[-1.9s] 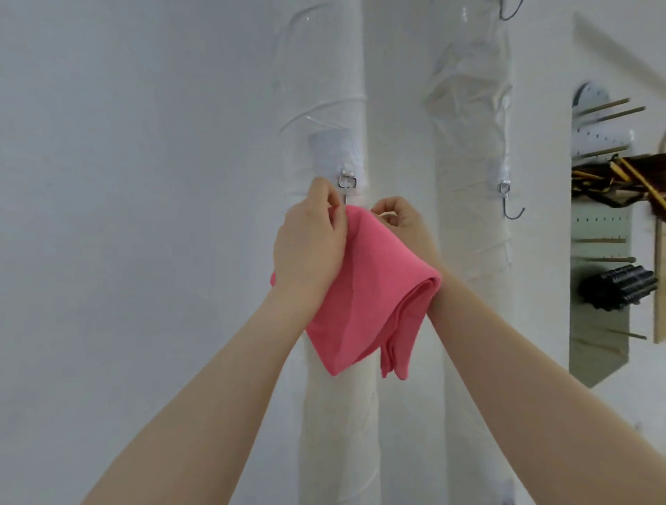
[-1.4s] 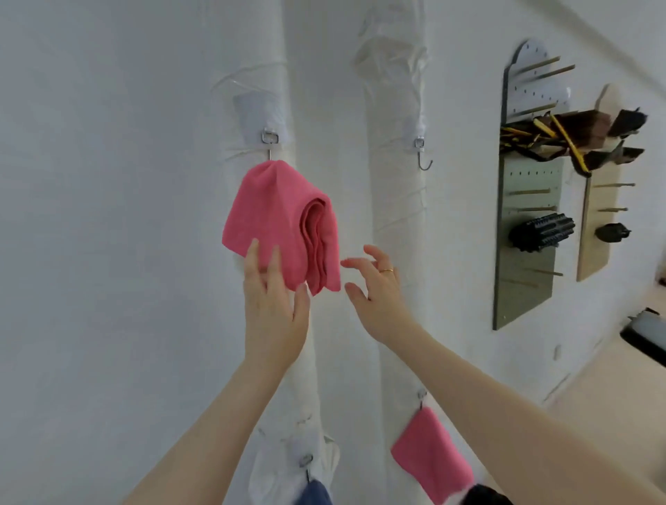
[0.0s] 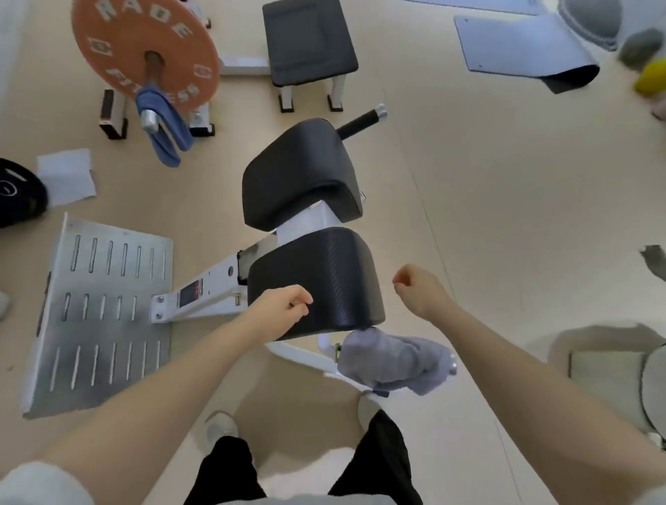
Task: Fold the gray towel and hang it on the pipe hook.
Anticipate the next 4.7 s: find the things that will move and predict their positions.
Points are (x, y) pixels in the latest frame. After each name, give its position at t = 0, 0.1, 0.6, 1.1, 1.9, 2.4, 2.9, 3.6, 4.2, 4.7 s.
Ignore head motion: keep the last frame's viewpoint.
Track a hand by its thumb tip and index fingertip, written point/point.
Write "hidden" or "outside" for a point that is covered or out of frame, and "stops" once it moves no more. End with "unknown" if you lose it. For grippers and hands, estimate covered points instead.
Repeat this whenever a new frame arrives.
gray towel: (393, 361) (393, 361) (406, 359) (507, 440) outside (621, 335) (597, 249) (430, 152) (332, 155) (321, 88)
left hand: (301, 302)/(312, 302) (324, 308)/(336, 307) (351, 334)/(349, 316) (553, 445)/(466, 385) outside outside (597, 227)/(657, 254) (415, 142)/(419, 147) (273, 219)/(277, 225) (290, 64)/(287, 17)
right hand: (400, 282)/(396, 281) (408, 304)/(404, 302) (421, 341)/(425, 347) (462, 396)/(476, 413) outside (635, 337)/(652, 366) (581, 160)/(616, 164) (382, 114)/(397, 98) (298, 63)/(316, 57) (257, 8)/(263, 44)

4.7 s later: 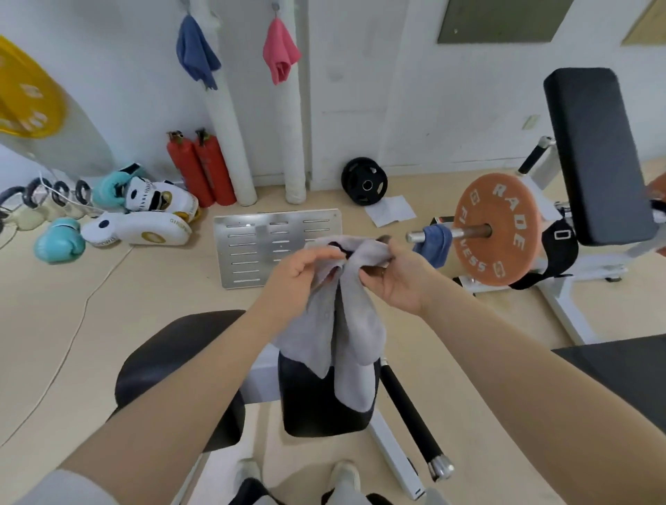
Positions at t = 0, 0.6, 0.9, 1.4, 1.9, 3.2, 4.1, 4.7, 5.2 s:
gray towel: (338, 318) (391, 276) (371, 318) (397, 291) (319, 310) (185, 199) (161, 225) (161, 207) (164, 221)
left hand: (311, 267)/(344, 251) (369, 257)/(380, 262) (366, 220)/(373, 238) (346, 228)/(349, 243) (305, 212)/(301, 206) (109, 12)/(140, 23) (9, 94)/(39, 106) (26, 104)/(49, 123) (44, 127)/(72, 135)
right hand: (383, 238)/(355, 251) (405, 193)/(376, 212) (373, 257)/(379, 253) (412, 232)/(402, 232) (320, 238)/(316, 239) (249, 213)/(249, 215) (232, 178)/(256, 195) (253, 160)/(275, 173) (268, 166)/(272, 174)

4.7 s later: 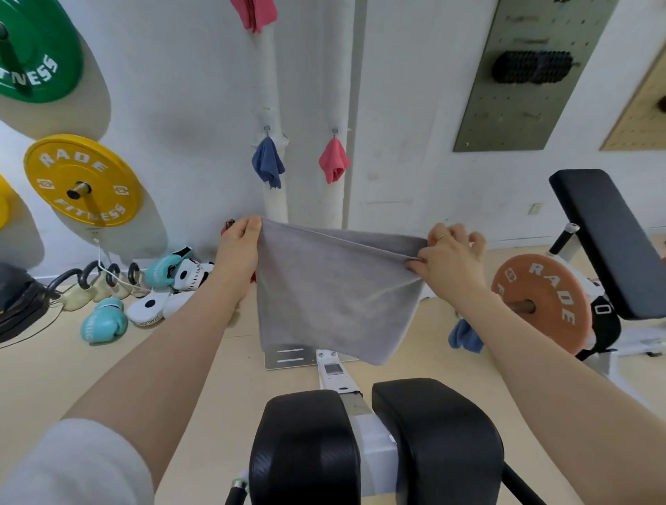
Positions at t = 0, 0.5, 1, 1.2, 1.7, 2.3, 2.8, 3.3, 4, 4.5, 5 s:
gray towel: (335, 292) (338, 303) (337, 303) (335, 301) (342, 346) (343, 356) (340, 263) (319, 370) (318, 407) (321, 479) (317, 462)
left hand: (254, 216)/(268, 229) (256, 231)/(269, 236) (256, 237)/(268, 249) (269, 233)/(273, 250) (338, 255)/(353, 255) (344, 271)/(356, 278) (301, 235)/(315, 233) (312, 269)/(321, 278) (284, 388)/(298, 395) outside (268, 404)/(273, 417)
right hand: (409, 253)/(418, 262) (422, 258)/(431, 264) (425, 272)/(421, 271) (412, 275)/(413, 271) (346, 275)/(344, 272) (345, 265)/(362, 278) (387, 257)/(379, 255) (371, 284)/(374, 291) (345, 416)/(344, 397) outside (328, 401)/(324, 401)

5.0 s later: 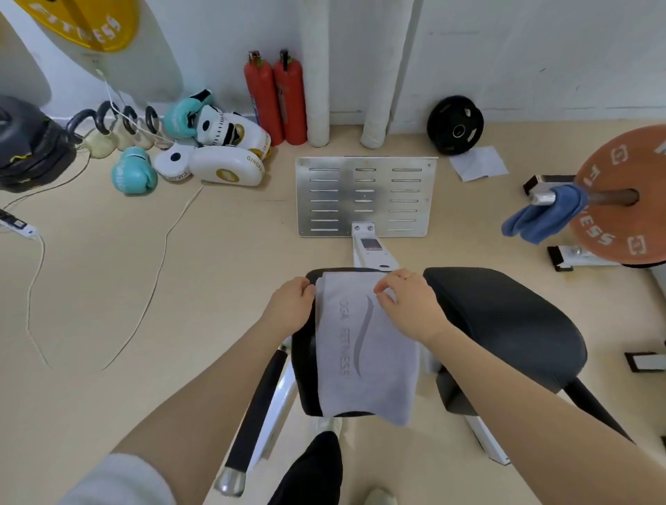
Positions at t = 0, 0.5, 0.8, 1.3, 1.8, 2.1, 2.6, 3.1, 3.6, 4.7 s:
gray towel: (364, 347) (364, 344) (364, 333) (364, 331) (363, 336) (366, 331) (362, 297) (372, 345) (372, 365) (484, 321)
left hand: (310, 283)/(315, 296) (324, 275)/(319, 282) (323, 264)/(325, 271) (327, 260)/(329, 266) (319, 259)/(334, 261) (330, 265)/(337, 261) (319, 224)/(321, 218) (328, 335)/(342, 340) (320, 363)/(320, 355) (468, 296)/(482, 262)
right hand: (381, 288)/(375, 286) (334, 272)/(328, 267) (354, 274)/(350, 265) (331, 265)/(328, 253) (320, 259)/(326, 252) (370, 256)/(384, 258) (381, 248)/(384, 233) (420, 330)/(405, 319) (411, 354)/(420, 343) (534, 275)/(533, 276)

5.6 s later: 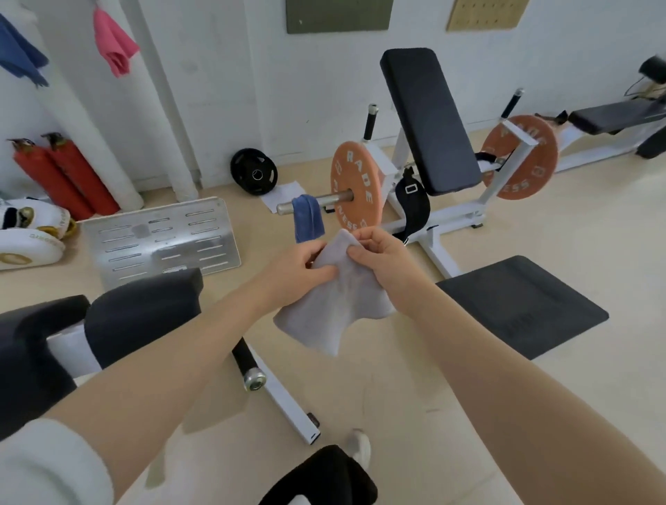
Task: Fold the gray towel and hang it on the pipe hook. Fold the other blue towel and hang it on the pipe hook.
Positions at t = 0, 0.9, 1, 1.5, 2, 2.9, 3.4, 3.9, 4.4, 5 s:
gray towel: (335, 297) (305, 74) (289, 65) (171, 10) outside outside outside hidden hidden hidden
left hand: (338, 268)/(342, 261) (281, 54)/(283, 37) (266, 43)/(265, 29) outside outside outside outside (139, 13)/(146, 14) (265, 100)/(269, 103) (284, 183)/(289, 184)
right hand: (346, 247)/(346, 244) (286, 41)/(287, 39) (270, 32)/(270, 31) outside outside outside outside (172, 17)/(170, 22) (301, 101)/(299, 108) (308, 189)/(312, 190)

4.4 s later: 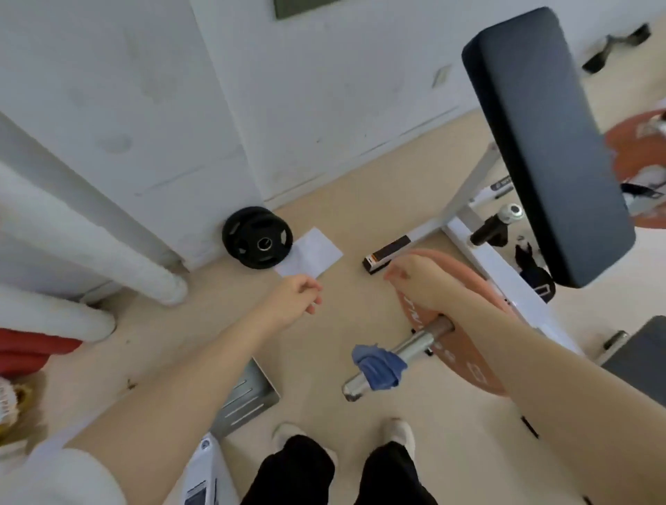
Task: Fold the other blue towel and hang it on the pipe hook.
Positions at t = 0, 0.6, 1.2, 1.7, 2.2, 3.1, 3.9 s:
blue towel: (379, 367) (374, 370) (380, 372) (293, 260) (142, 256) (142, 218) (76, 167)
left hand: (314, 289)/(322, 289) (352, 360)/(358, 354) (345, 342)/(353, 334) (274, 238)/(278, 226) (47, 214)/(53, 189) outside/(13, 205) outside
right hand: (394, 275)/(386, 279) (391, 358)/(401, 362) (382, 342)/(376, 340) (282, 223)/(268, 227) (58, 132)/(5, 139) (90, 123)/(107, 160) (36, 103)/(20, 99)

